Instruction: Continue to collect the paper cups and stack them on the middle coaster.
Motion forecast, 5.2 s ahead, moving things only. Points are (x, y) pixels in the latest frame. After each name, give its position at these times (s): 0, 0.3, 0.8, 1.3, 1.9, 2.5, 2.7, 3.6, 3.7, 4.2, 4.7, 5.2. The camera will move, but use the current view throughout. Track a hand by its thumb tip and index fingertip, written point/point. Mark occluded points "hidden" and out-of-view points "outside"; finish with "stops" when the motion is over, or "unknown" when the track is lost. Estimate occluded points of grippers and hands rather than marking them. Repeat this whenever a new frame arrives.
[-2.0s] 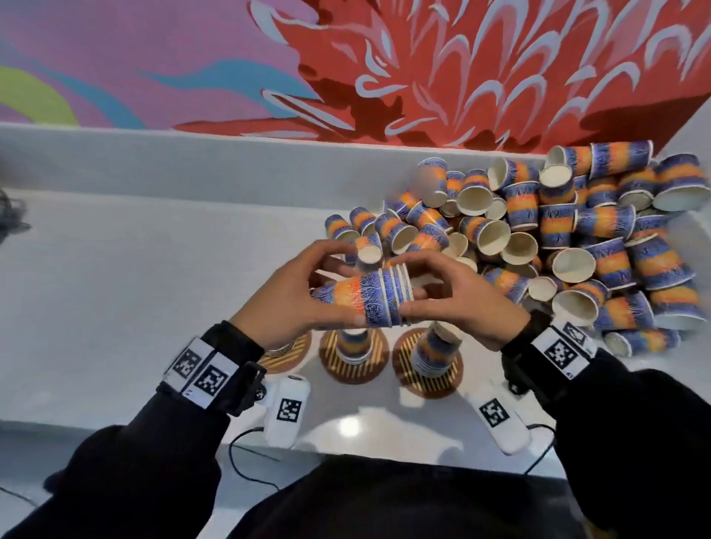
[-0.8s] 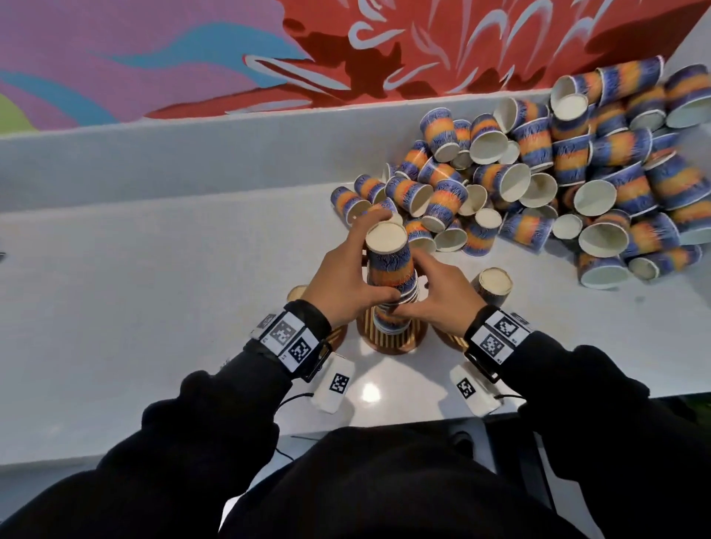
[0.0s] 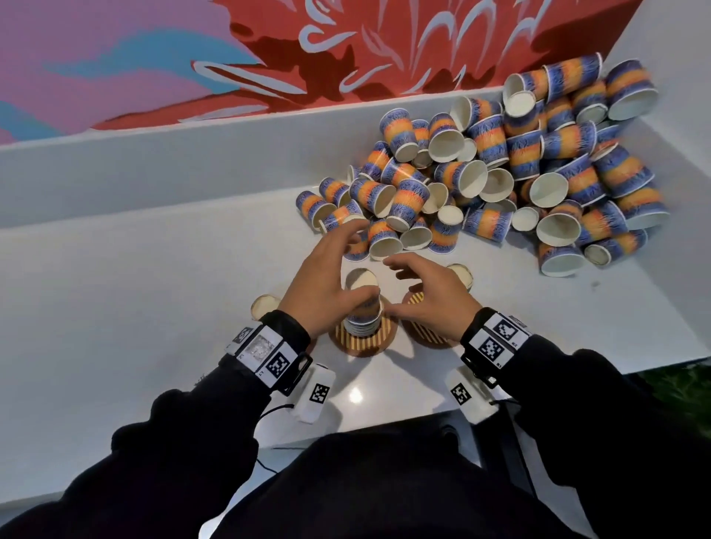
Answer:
stack of blue and orange paper cups: (362, 296) (368, 292) (379, 287) stops
stack of blue and orange paper cups: (560, 224) (560, 224) (564, 221) (574, 233) (542, 243) (566, 255) (571, 256) (579, 249) (589, 244) (563, 233) (590, 199) outside
blue and orange paper cup: hidden hidden hidden hidden (562, 247) (596, 243) hidden hidden hidden hidden hidden hidden
blue and orange paper cup: hidden hidden hidden hidden hidden hidden hidden hidden hidden (640, 247) (664, 239) hidden
left hand: (379, 290)/(367, 223) (490, 245)/(488, 213) (572, 236)/(575, 196) (583, 256)/(577, 200) (547, 267)/(541, 225) (559, 285)/(557, 242) (569, 283)/(569, 235) (568, 279)/(574, 227) (577, 276)/(579, 226) (574, 261)/(562, 209) (615, 225)/(587, 176) (695, 272)/(675, 245)
right hand: (384, 308)/(385, 262) (473, 248)/(478, 229) (568, 229)/(586, 223) (581, 223)/(586, 214) (553, 266)/(565, 236) (610, 247)/(597, 222) (610, 247)/(620, 217) (636, 264)/(611, 202) (642, 251)/(620, 190) (647, 272)/(624, 222) (646, 255)/(673, 211) (703, 307)/outside

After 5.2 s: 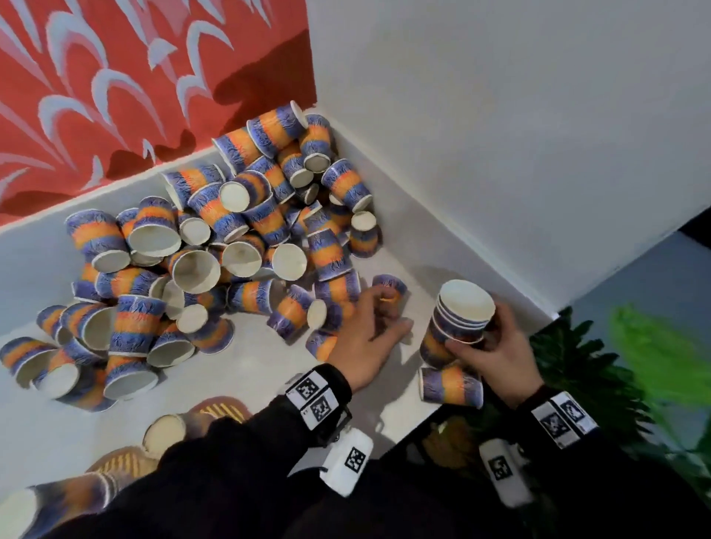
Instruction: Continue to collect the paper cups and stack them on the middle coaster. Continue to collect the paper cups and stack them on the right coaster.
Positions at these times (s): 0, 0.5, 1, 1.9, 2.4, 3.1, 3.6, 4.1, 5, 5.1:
stack of blue and orange paper cups: (457, 320) (476, 334) (403, 328) (333, 338) (298, 327) (49, 434) outside outside outside outside
blue and orange paper cup: (451, 387) (434, 392) (307, 317) (269, 337) hidden hidden hidden hidden hidden hidden
left hand: (414, 327)/(398, 295) (415, 403)/(419, 372) (311, 343)/(291, 310) (283, 358)/(248, 302) (286, 366)/(246, 297) outside outside outside outside outside
right hand: (446, 346)/(469, 300) (463, 358)/(492, 309) (389, 341)/(407, 293) (322, 355)/(323, 302) (291, 354)/(290, 287) (134, 455)/(122, 377) outside outside outside (28, 519)/(21, 511)

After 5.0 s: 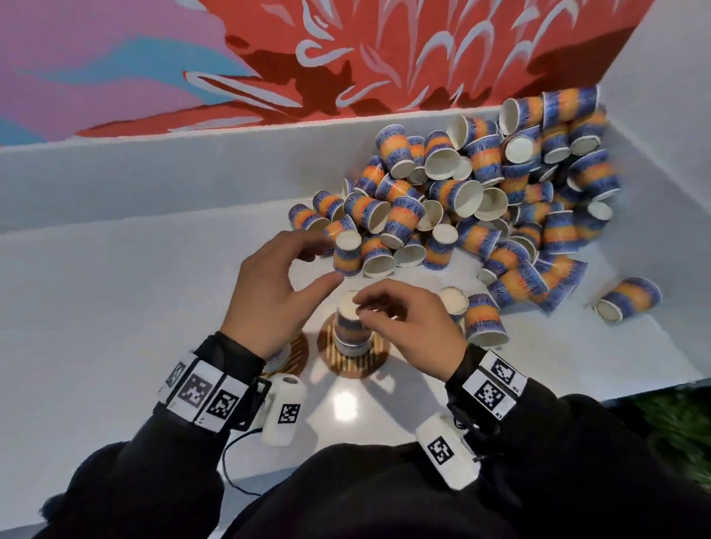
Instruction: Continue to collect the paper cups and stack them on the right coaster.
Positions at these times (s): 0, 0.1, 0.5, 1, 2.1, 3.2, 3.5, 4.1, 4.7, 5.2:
stack of blue and orange paper cups: (484, 320) hidden hidden hidden (541, 270) (584, 296) (574, 290) (611, 294) (582, 267) (539, 234)
blue and orange paper cup: hidden hidden (547, 275) (539, 275) (604, 239) hidden hidden hidden hidden hidden
blue and orange paper cup: hidden hidden hidden hidden hidden (483, 236) (578, 224) hidden hidden hidden
blue and orange paper cup: hidden hidden hidden hidden hidden hidden hidden (556, 306) (591, 244) hidden
left hand: (340, 274)/(333, 245) (396, 266)/(393, 244) (531, 321)/(548, 294) (522, 326)/(513, 318) (564, 295)/(548, 261) (517, 271)/(510, 253) (606, 220)/(574, 191) (548, 314)/(559, 286) (633, 252)/(580, 210) (582, 239)/(553, 195)
right hand: (364, 314)/(358, 302) (414, 299)/(411, 293) (545, 285)/(557, 271) (559, 277)/(564, 274) (624, 240)/(637, 237) (587, 290)/(592, 261) (583, 291)/(578, 261) (611, 291)/(634, 257) (587, 285)/(596, 248) (578, 254)/(565, 222)

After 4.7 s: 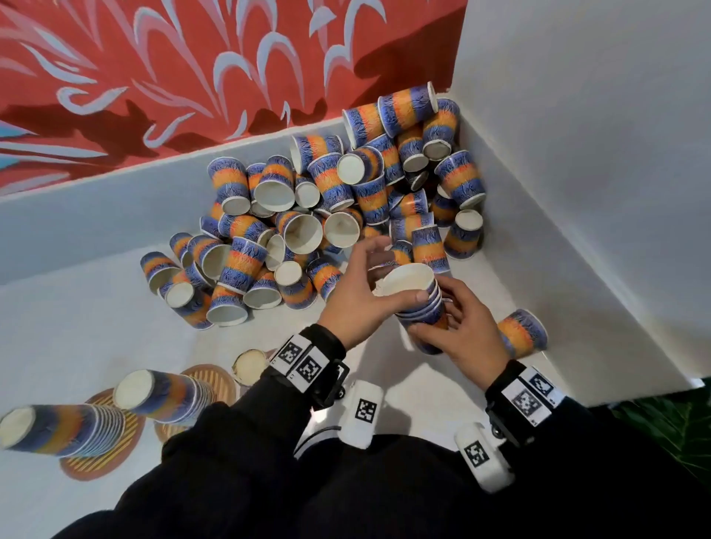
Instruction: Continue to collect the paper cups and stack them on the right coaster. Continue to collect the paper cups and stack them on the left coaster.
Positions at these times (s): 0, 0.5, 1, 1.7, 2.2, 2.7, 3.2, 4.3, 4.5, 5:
blue and orange paper cup: (520, 333) (520, 333) (520, 333) (520, 333) (497, 327) (466, 297) (403, 276) hidden hidden hidden
stack of blue and orange paper cups: (416, 303) (335, 282) (258, 323) (254, 370) stops
stack of blue and orange paper cups: hidden hidden (338, 332) (338, 332) (431, 301) (425, 319) (395, 299) (384, 291) (390, 292) (347, 281)
blue and orange paper cup: (429, 249) (429, 249) (429, 249) (429, 249) (429, 249) (429, 249) (429, 249) (423, 274) (402, 279) hidden
left hand: (427, 297)/(392, 243) (324, 304)/(304, 248) (250, 385)/(243, 312) (270, 323)/(267, 292) (416, 316)/(425, 278) (423, 333)/(413, 302) (412, 316)/(392, 288) (396, 317)/(378, 273) (398, 322)/(381, 280) (367, 302)/(332, 266)
right hand: (408, 330)/(424, 281) (344, 314)/(352, 268) (220, 341)/(213, 287) (306, 337)/(306, 302) (469, 343)/(506, 301) (481, 287)/(479, 280) (422, 263)/(418, 250) (441, 297)/(417, 244) (402, 292)/(397, 229) (384, 293)/(377, 256)

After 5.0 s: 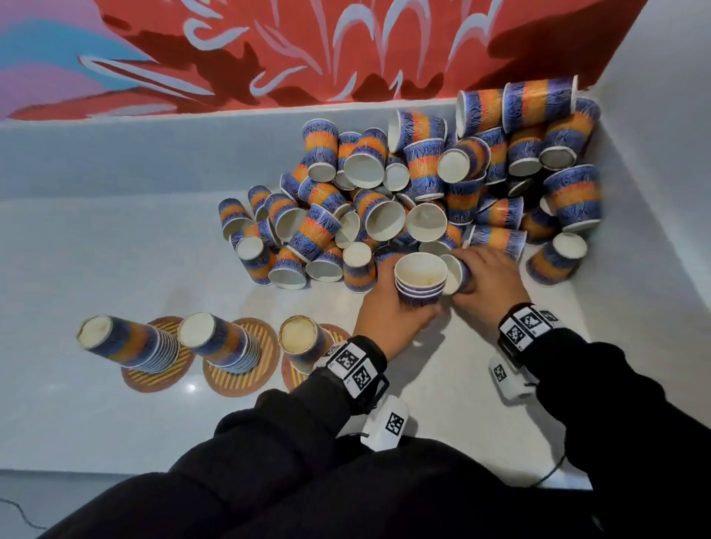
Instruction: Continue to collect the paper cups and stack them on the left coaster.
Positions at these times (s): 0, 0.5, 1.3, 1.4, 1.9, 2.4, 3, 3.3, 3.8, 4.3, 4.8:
stack of blue and orange paper cups: (420, 280) (454, 278) (300, 302) (283, 321) (268, 314) (286, 344) (294, 337) stops
blue and orange paper cup: (453, 273) (458, 316) hidden hidden hidden hidden hidden hidden hidden hidden hidden
blue and orange paper cup: (396, 273) (396, 273) (396, 273) (396, 273) (396, 273) (396, 273) (396, 273) (396, 273) (394, 264) (444, 259) (439, 251)
stack of blue and orange paper cups: hidden hidden hidden hidden hidden hidden hidden (443, 252) (448, 251) (456, 298) (462, 298)
blue and orange paper cup: hidden hidden hidden hidden hidden hidden hidden (357, 264) (357, 264) (357, 264) (373, 255)
left hand: (434, 308)/(406, 260) (478, 303)/(437, 223) (273, 329)/(269, 256) (253, 351)/(252, 272) (288, 367)/(289, 286) (286, 359)/(291, 295) (420, 272)/(424, 218) (421, 315)/(422, 272) (405, 314)/(410, 274) (450, 276)/(428, 246) (452, 273)/(440, 239)
right hand: (449, 299)/(451, 258) (445, 322)/(458, 274) (338, 320)/(350, 267) (322, 322)/(344, 267) (251, 340)/(277, 267) (299, 341)/(312, 307) (438, 301)/(443, 286) (455, 277)/(459, 253) (461, 258)/(450, 233) (453, 316)/(464, 268) (464, 324)/(472, 287)

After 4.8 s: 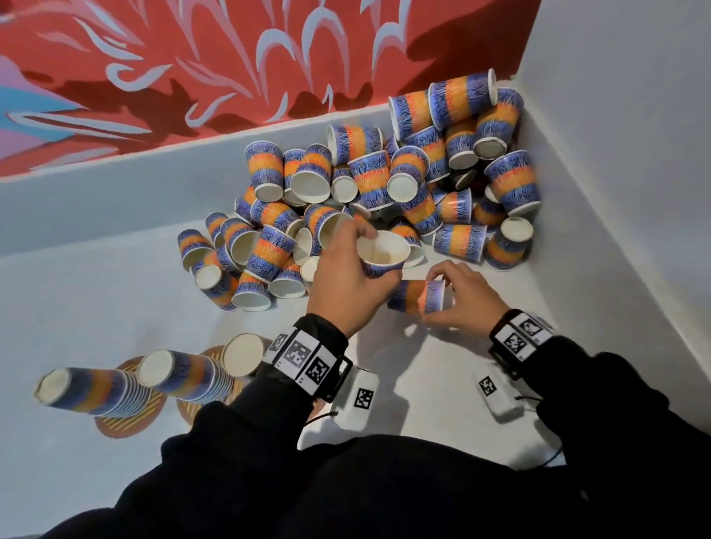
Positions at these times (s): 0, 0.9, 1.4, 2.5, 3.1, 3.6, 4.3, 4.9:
stack of blue and orange paper cups: (420, 296) (434, 291) (435, 303) (430, 296) (384, 276) (379, 292) (388, 264) (210, 286)
blue and orange paper cup: (328, 266) (354, 241) (409, 270) (409, 270) (409, 270) (437, 286) (379, 253) hidden
blue and orange paper cup: hidden hidden (377, 301) (432, 264) hidden hidden hidden hidden
left hand: (397, 275)/(379, 243) (370, 268)/(346, 238) (387, 301)/(373, 286) (429, 296)/(419, 234) (396, 278)/(374, 244) (392, 315)/(370, 269) (404, 309)/(376, 248) (233, 344)/(187, 218)
right hand: (425, 320)/(429, 283) (419, 321)/(431, 274) (413, 327)/(431, 284) (410, 326)/(422, 278) (413, 277)/(423, 249) (446, 302)/(457, 274) (385, 301)/(393, 232) (219, 335)/(207, 220)

